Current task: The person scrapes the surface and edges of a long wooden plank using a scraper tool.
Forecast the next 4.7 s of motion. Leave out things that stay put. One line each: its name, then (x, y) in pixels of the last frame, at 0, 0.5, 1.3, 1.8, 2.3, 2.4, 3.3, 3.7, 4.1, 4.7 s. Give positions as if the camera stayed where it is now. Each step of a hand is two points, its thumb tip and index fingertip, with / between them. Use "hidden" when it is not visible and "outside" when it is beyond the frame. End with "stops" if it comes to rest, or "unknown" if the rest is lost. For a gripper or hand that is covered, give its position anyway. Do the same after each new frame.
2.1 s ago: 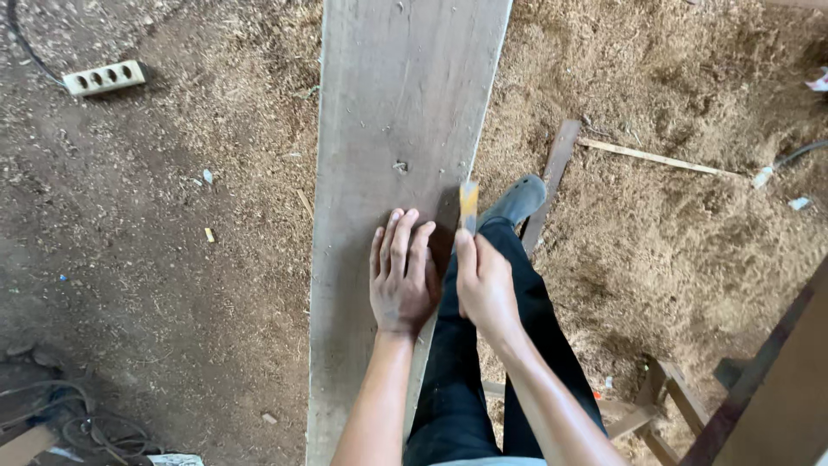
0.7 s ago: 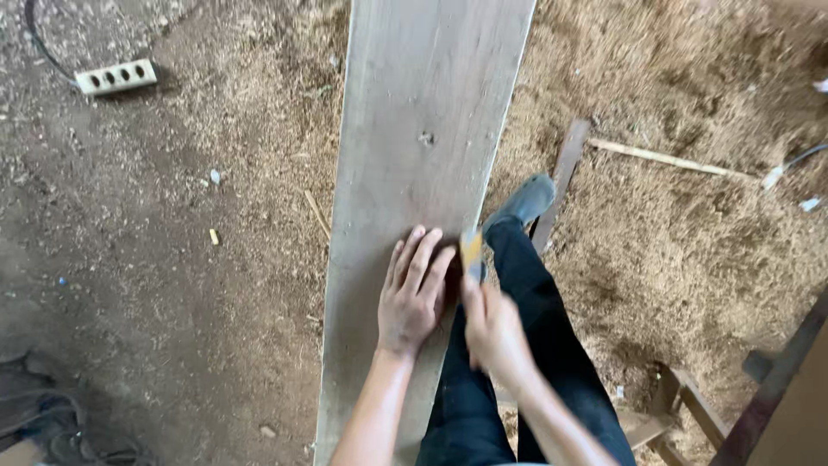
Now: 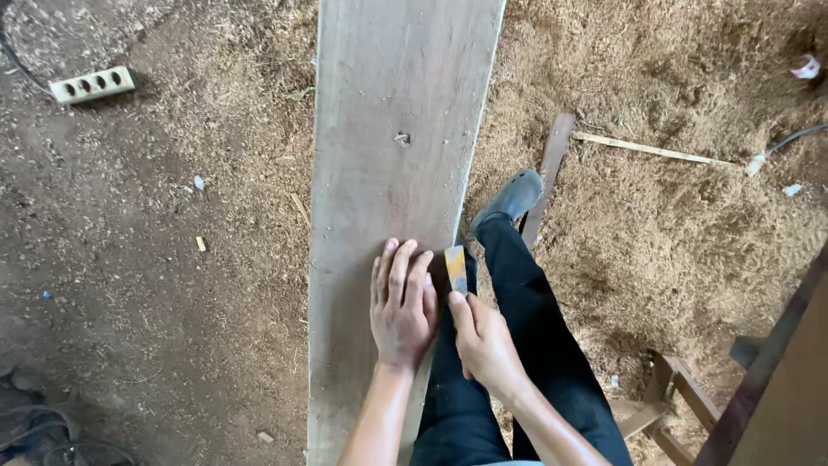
rusty metal scraper: (457, 278) (465, 230) (469, 210) (490, 214) (474, 195) (542, 201) (491, 227) (474, 238) (471, 243) (467, 207)
left hand: (424, 276)/(425, 252) (428, 260)/(425, 236) (431, 239)/(431, 223) (431, 235)/(428, 220) (433, 241)/(431, 222) (432, 240)/(432, 222) (429, 241)/(429, 224) (429, 239)/(430, 222) (430, 231)/(429, 215) (429, 242)/(426, 208)
right hand: (454, 288)/(454, 317) (462, 262)/(455, 285) (470, 211)/(459, 239) (502, 254)/(504, 210) (511, 231)/(488, 191) (549, 237)/(525, 196) (506, 255)/(515, 230) (477, 258)/(479, 265) (468, 269)/(469, 280) (468, 248)/(470, 260)

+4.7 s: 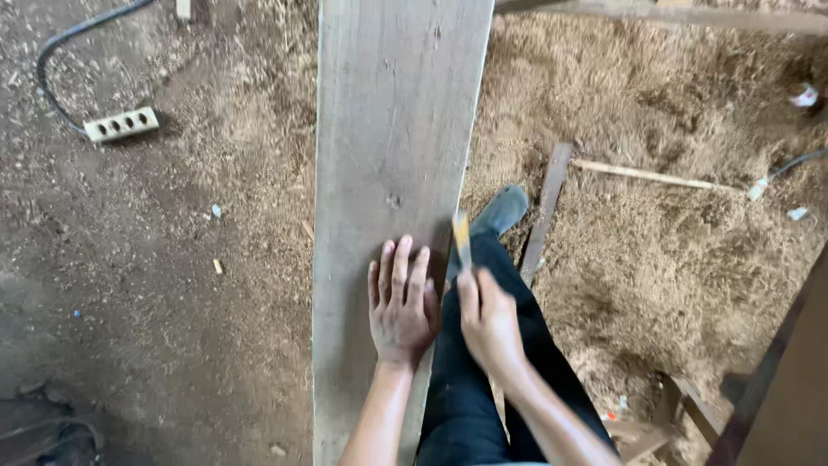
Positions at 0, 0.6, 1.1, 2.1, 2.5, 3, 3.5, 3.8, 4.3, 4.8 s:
rusty metal scraper: (463, 247) (453, 292) (455, 291) (460, 311) (458, 311) (453, 307) (448, 311) (451, 315) (458, 288) (461, 290)
left hand: (427, 282)/(424, 250) (435, 287)/(426, 247) (432, 289)/(428, 250) (429, 304)/(424, 267) (427, 313)/(425, 277) (430, 308)/(426, 276) (426, 308)/(427, 274) (423, 305)/(426, 271) (427, 306)/(427, 272) (432, 305)/(426, 272)
right hand: (464, 287)/(466, 298) (453, 301)/(451, 305) (455, 311)/(454, 318) (459, 329)/(461, 340) (457, 326)/(460, 340) (449, 335)/(455, 357) (449, 340)/(456, 357) (449, 337)/(456, 349) (454, 316)/(458, 337) (456, 306)/(456, 327)

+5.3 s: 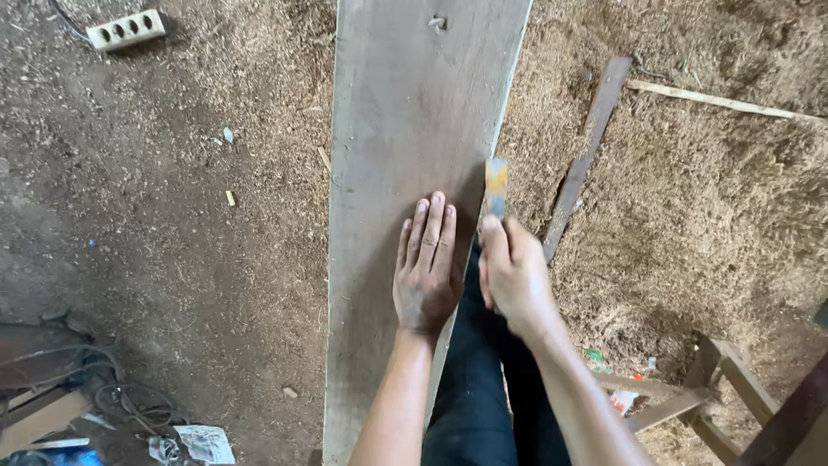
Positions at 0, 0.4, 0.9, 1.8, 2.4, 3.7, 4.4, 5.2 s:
rusty metal scraper: (495, 195) (498, 185) (491, 211) (508, 180) (512, 109) (509, 123) (519, 82) (515, 117)
left hand: (453, 247)/(448, 210) (445, 253)/(450, 211) (452, 247)/(449, 210) (449, 246)/(454, 208) (462, 178)/(457, 157) (478, 85)/(475, 67) (482, 107)/(478, 71) (484, 117)/(465, 71)
right hand: (488, 233)/(482, 259) (485, 233)/(481, 255) (486, 223)/(481, 252) (503, 188)/(496, 218) (505, 125)/(501, 159) (502, 153)/(498, 178) (513, 127)/(514, 154) (551, 151)/(545, 91)

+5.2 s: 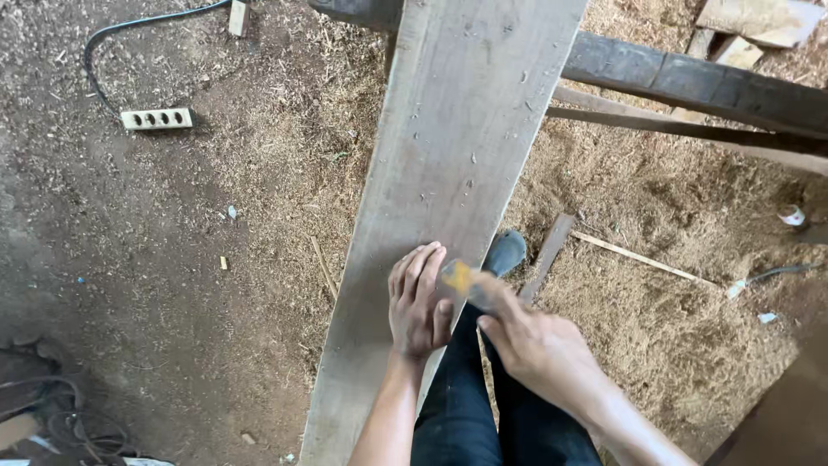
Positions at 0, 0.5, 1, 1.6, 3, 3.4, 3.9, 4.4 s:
rusty metal scraper: (471, 285) (508, 281) (526, 270) (492, 284) (499, 229) (488, 255) (500, 231) (498, 234)
left hand: (447, 297)/(437, 251) (447, 288)/(443, 252) (448, 277)/(444, 252) (454, 245)/(453, 240) stops
right hand: (494, 318)/(495, 269) (547, 306)/(517, 272) (531, 295)/(545, 290) (484, 302)/(485, 316) (483, 273)/(487, 298) (479, 272)/(486, 290) (486, 274)/(494, 296) (492, 241)/(496, 259)

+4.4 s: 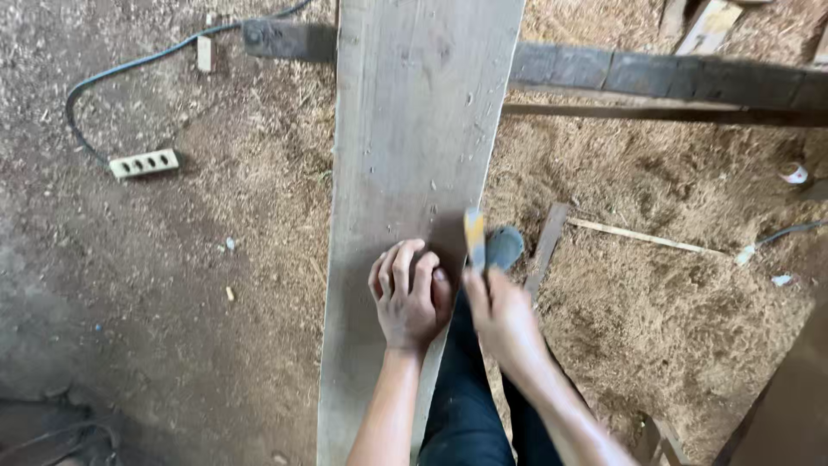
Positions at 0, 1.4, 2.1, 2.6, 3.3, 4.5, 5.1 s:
rusty metal scraper: (476, 245) (484, 226) (479, 251) (484, 231) (474, 259) (471, 250) (465, 291)
left hand: (437, 266)/(433, 254) (438, 269)/(434, 254) (436, 268)/(434, 256) (437, 270)/(434, 257) (434, 266)/(436, 247) (432, 286)/(433, 255) (431, 287)/(434, 256)
right hand: (470, 253)/(477, 269) (470, 265)/(479, 284) (472, 266)/(480, 290) (474, 280)/(481, 299) (461, 285)/(470, 303) (464, 291)/(471, 306) (451, 314)/(454, 331)

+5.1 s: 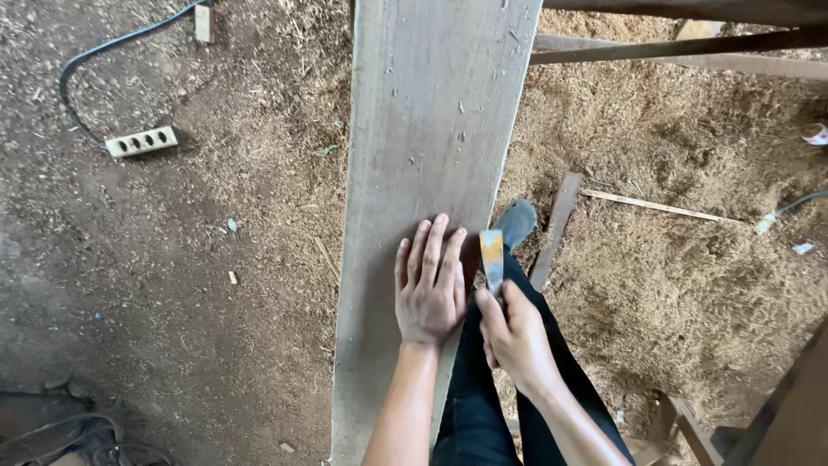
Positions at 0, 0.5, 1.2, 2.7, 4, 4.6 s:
rusty metal scraper: (493, 267) (518, 292) (487, 257) (484, 269) (482, 260) (484, 203)
left hand: (457, 264)/(459, 231) (455, 265)/(457, 232) (447, 267)/(449, 235) (444, 272)/(445, 238) stops
right hand: (479, 291)/(482, 309) (537, 324)/(514, 307) (478, 317)/(466, 324) (494, 291)/(489, 320) (487, 275)/(491, 303) (491, 248)/(490, 277)

